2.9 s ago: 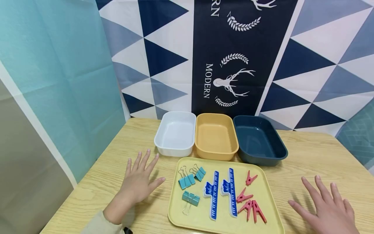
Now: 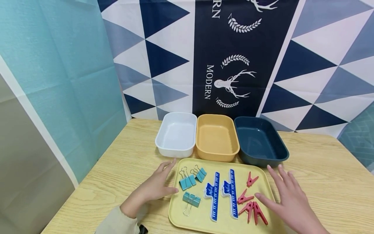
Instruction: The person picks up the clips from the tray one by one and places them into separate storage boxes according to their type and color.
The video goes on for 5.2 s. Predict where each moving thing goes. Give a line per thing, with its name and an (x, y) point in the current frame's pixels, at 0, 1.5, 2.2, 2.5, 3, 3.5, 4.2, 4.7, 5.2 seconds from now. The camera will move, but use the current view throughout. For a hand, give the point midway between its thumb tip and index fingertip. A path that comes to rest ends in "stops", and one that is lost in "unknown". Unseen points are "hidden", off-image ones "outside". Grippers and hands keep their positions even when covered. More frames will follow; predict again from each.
left hand: (183, 174) (183, 184) stops
right hand: (269, 178) (246, 177) (236, 172) (232, 170) (227, 169) (221, 169) (212, 170) (207, 170) (202, 172)

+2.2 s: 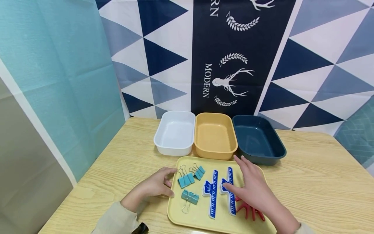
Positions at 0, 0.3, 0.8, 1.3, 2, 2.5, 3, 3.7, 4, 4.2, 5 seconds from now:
right hand: (234, 170) (230, 168) (225, 167) (219, 167) (210, 168) (205, 168) (201, 170) (202, 170) (203, 170) (203, 169) (203, 165)

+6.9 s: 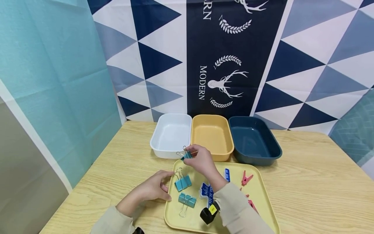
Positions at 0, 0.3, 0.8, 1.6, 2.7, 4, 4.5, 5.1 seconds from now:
teal binder clip: (186, 155) (184, 153) (182, 149) (180, 144) (176, 139) (173, 133) (173, 131) (180, 135)
right hand: (191, 155) (188, 153) (186, 148) (184, 144) (181, 139) (180, 133) (180, 131) (181, 130)

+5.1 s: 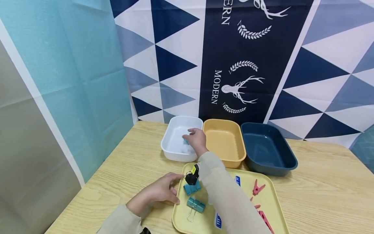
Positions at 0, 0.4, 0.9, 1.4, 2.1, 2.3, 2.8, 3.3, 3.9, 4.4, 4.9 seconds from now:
right hand: (192, 133) (191, 135) (193, 140) (191, 148) (193, 161) (193, 163) (197, 169) (197, 177) (194, 187) (194, 187) (195, 184)

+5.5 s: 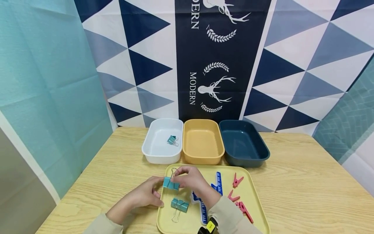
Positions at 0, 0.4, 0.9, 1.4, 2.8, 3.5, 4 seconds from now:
teal binder clip: (171, 183) (170, 179) (168, 174) (170, 168) (167, 152) (166, 147) (165, 144)
right hand: (178, 178) (177, 174) (176, 169) (177, 162) (176, 150) (176, 145) (175, 142)

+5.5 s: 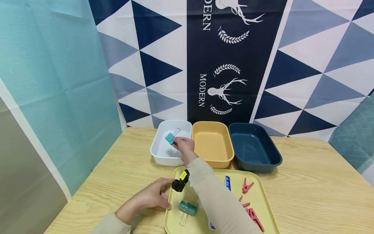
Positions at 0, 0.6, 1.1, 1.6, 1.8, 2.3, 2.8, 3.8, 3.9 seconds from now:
teal binder clip: (171, 138) (167, 145) stops
right hand: (180, 138) (183, 135) (185, 139) (182, 146) (181, 151) (180, 161) (184, 174) (192, 206) (192, 207)

